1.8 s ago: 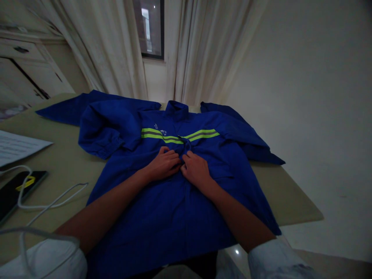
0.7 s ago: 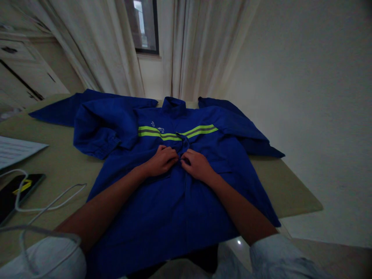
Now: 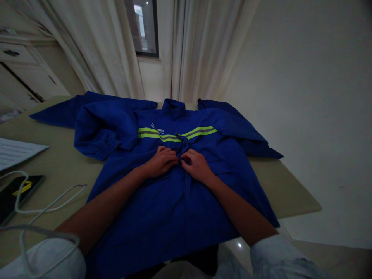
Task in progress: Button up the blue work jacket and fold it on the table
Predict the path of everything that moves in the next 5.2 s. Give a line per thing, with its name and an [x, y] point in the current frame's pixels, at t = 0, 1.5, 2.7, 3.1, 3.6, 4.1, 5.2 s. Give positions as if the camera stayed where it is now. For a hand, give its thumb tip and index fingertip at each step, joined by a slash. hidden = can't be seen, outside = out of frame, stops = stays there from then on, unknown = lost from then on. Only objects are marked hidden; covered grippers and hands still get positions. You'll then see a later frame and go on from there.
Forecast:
left hand: [177, 162]/[177, 165] [177, 164]/[176, 163] [185, 191]/[189, 186] [183, 187]/[185, 185] [184, 186]/[181, 187] [185, 195]/[184, 191] [185, 198]/[184, 193]
right hand: [182, 162]/[180, 160] [181, 163]/[182, 162] [189, 191]/[190, 190] [191, 187]/[190, 188] [192, 186]/[191, 188] [194, 191]/[192, 194] [194, 192]/[193, 193]

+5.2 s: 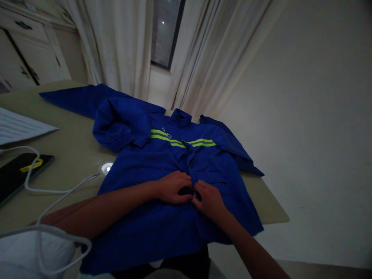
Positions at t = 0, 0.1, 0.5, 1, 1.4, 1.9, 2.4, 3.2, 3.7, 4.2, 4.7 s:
blue work jacket with reflective stripes: [188, 167] [188, 166] [188, 165] [188, 166] [188, 166] [188, 168] [190, 169] [191, 170] [191, 168] [185, 162] [184, 159]
left hand: [190, 197]/[189, 194] [189, 200]/[190, 193] [185, 195]/[187, 194] [185, 196]/[185, 195] [186, 196]/[188, 195] [186, 195]/[187, 197] [192, 198]/[183, 201] [185, 193]/[193, 191] [183, 195]/[194, 191] [186, 182]/[195, 169] [186, 189]/[194, 172]
right hand: [196, 194]/[195, 195] [198, 195]/[197, 196] [195, 196]/[197, 197] [195, 197]/[195, 199] [195, 200]/[195, 201] [192, 199]/[192, 200] [214, 188]/[213, 195] [236, 205]/[219, 200] [219, 164]/[214, 167] [181, 136]/[183, 136] [179, 119]/[180, 109]

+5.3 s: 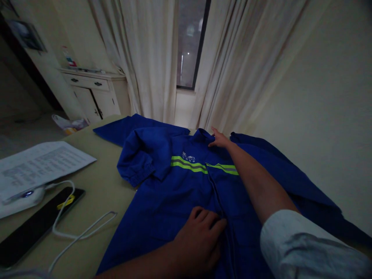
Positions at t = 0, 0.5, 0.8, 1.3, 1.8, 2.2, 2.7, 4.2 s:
blue work jacket with reflective stripes: [215, 198] [216, 198] [216, 198] [216, 198] [209, 180] [211, 187] [211, 191] [214, 192]
left hand: [221, 246]/[230, 223] [221, 245]/[229, 224] [222, 246]/[228, 223] [220, 246]/[229, 223] [203, 218]/[203, 192] [202, 224]/[204, 198] [209, 182]/[201, 183] [210, 172]/[210, 172]
right hand: [208, 146]/[210, 128] [209, 130]/[212, 129] [204, 131]/[203, 139] [196, 148]/[199, 144] [198, 136]/[201, 129] [214, 166]/[211, 157] [213, 184]/[214, 177] [214, 173]/[213, 165]

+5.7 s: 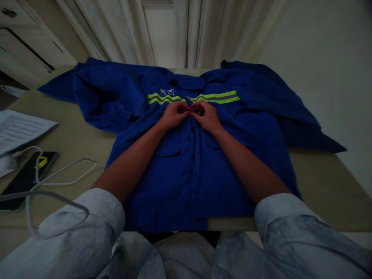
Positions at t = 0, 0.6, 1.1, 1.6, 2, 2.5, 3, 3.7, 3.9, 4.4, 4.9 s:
right hand: [190, 113]/[191, 107] [193, 111]/[192, 108] [192, 113]/[194, 113] [193, 111]/[194, 114] [193, 110]/[194, 114] [193, 113]/[191, 114] stops

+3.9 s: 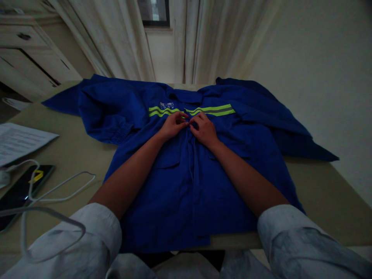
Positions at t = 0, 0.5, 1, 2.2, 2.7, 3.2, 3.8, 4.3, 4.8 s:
left hand: [188, 124]/[188, 118] [188, 123]/[187, 118] [187, 122]/[186, 120] [186, 145]/[190, 136] [189, 151]/[189, 151] [189, 150]/[191, 150] [187, 147]/[192, 145] stops
right hand: [191, 125]/[189, 124] [191, 125]/[189, 125] [189, 126]/[189, 125] [203, 146]/[199, 141] [195, 148]/[194, 145] [197, 151]/[191, 149] [193, 150]/[191, 148] [190, 149]/[192, 148] [190, 149]/[191, 147]

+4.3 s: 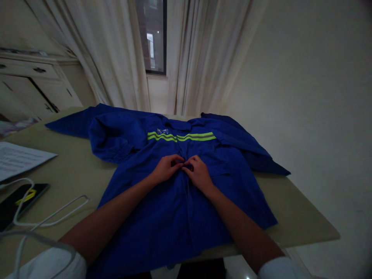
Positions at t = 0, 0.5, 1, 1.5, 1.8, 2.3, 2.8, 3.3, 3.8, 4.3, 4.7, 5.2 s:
left hand: [184, 165]/[184, 162] [182, 167]/[184, 162] [181, 167]/[183, 162] [181, 165]/[182, 161] [180, 165]/[180, 162] [180, 164]/[181, 161] [179, 164]/[179, 160] [181, 162]/[179, 158] [177, 166]/[175, 161] [184, 200]/[187, 188] [183, 195]/[185, 193] [186, 196]/[187, 193]
right hand: [182, 167]/[184, 166] [182, 167]/[183, 165] [184, 166]/[182, 165] [185, 166]/[183, 166] [184, 167]/[183, 166] [183, 164]/[181, 165] [182, 167]/[180, 168] [183, 166]/[183, 164] [182, 179]/[185, 173] [187, 180]/[192, 175] [189, 185]/[189, 182] [189, 202]/[191, 187]

